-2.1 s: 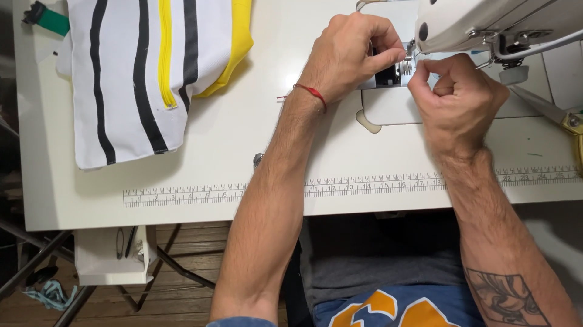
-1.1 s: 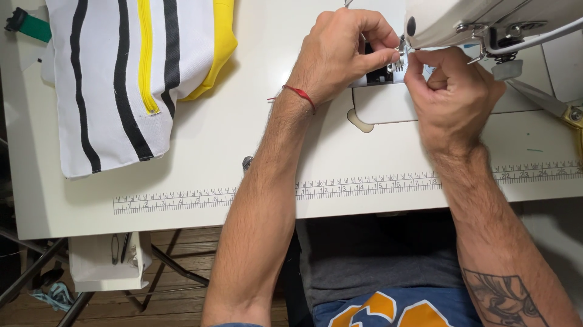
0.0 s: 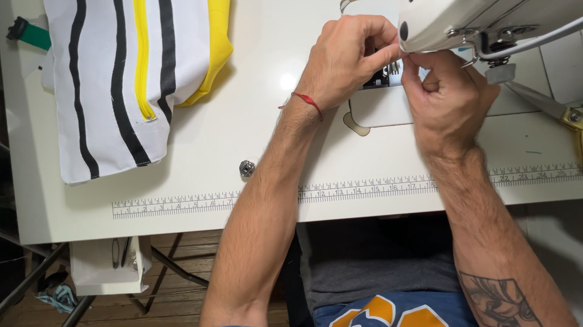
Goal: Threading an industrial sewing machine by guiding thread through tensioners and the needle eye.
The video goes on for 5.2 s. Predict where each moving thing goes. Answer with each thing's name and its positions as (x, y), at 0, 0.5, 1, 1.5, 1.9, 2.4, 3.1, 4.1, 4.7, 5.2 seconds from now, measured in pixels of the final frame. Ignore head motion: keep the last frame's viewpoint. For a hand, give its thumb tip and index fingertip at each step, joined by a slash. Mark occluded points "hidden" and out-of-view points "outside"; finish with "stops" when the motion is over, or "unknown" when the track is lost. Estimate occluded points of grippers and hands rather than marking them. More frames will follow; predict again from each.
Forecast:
thin white sewing thread: (403, 53) (402, 60) (400, 72) (402, 85) (407, 86) (399, 61) (404, 63) (396, 61) (403, 57) (403, 57)
left hand: (399, 49)/(392, 61) (393, 50)/(384, 56) (390, 74)/(398, 59) (403, 82)/(385, 90) (431, 68)/(396, 71) (392, 61)/(388, 63) (395, 66)/(387, 69) (380, 71)/(387, 72) (392, 60)/(395, 56) (388, 60)/(390, 64)
right hand: (415, 50)/(413, 61) (414, 63)/(419, 62) (402, 78)/(415, 67) (397, 94)/(407, 83) (408, 103)/(415, 101) (409, 67)/(415, 70) (413, 64)/(423, 71) (404, 55)/(410, 62) (407, 64)/(416, 66) (407, 62)/(417, 63)

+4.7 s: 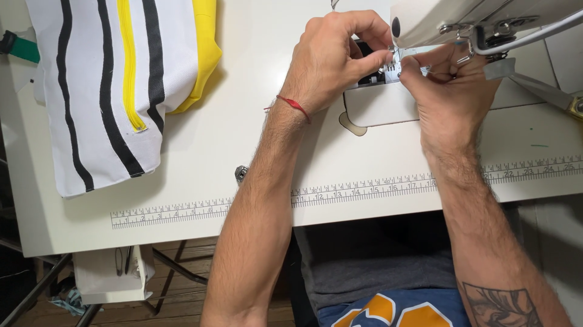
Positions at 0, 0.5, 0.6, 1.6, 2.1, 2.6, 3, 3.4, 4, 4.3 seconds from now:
left hand: (385, 58)/(388, 54) (382, 59)/(383, 63) (380, 57)/(380, 61) (388, 57)/(390, 54) (388, 50)/(383, 55) (386, 46)/(389, 50) (393, 47)/(388, 54) (386, 47)/(381, 55) stops
right hand: (403, 60)/(412, 63) (403, 58)/(412, 60) (404, 58)/(412, 62) (402, 47)/(411, 59) (394, 53)/(401, 55) (397, 53)/(400, 57) (392, 45)/(395, 57) (397, 52)/(399, 55) (401, 49)/(400, 57) (400, 50)/(400, 61)

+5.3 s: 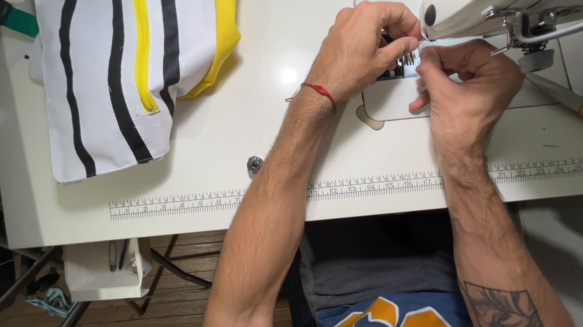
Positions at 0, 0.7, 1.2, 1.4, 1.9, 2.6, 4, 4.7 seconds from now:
thin white sewing thread: (423, 42) (421, 42) (424, 40) (424, 39) (424, 40) (423, 44) (453, 139) (433, 88)
left hand: (407, 45)/(413, 48) (409, 44)/(415, 47) (414, 41)/(414, 47) (414, 35)/(411, 47) (411, 35)/(407, 46) (412, 35)/(403, 46) (452, 142)/(433, 137) (417, 66)/(405, 68)
right hand: (422, 52)/(419, 63) (418, 45)/(415, 53) (417, 41)/(417, 53) (420, 42)/(419, 50) (428, 43)/(423, 48) (420, 47)/(426, 43) (459, 137)/(468, 137) (454, 107)/(458, 101)

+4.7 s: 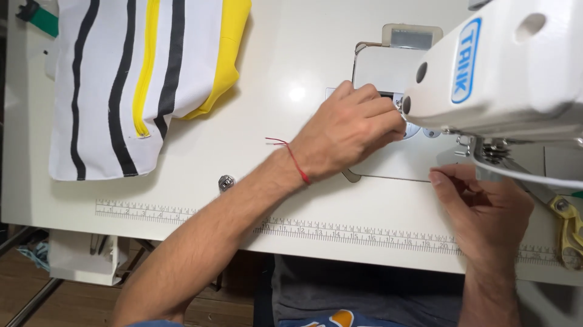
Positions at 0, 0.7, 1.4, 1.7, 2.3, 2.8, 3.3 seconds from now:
thin white sewing thread: (419, 153) (428, 144) (436, 145) (441, 148) stops
left hand: (404, 134)/(395, 130) (406, 117)/(404, 99) (387, 106)/(390, 123) (386, 103)/(385, 126) (390, 105)/(384, 129) (387, 99)/(386, 125) (387, 99)/(388, 126)
right hand: (437, 172)/(442, 167) (445, 175)/(451, 173) (461, 185)/(458, 182) (476, 189)/(470, 185) (480, 198)/(475, 191) (481, 196)/(477, 187) (479, 193)/(474, 185)

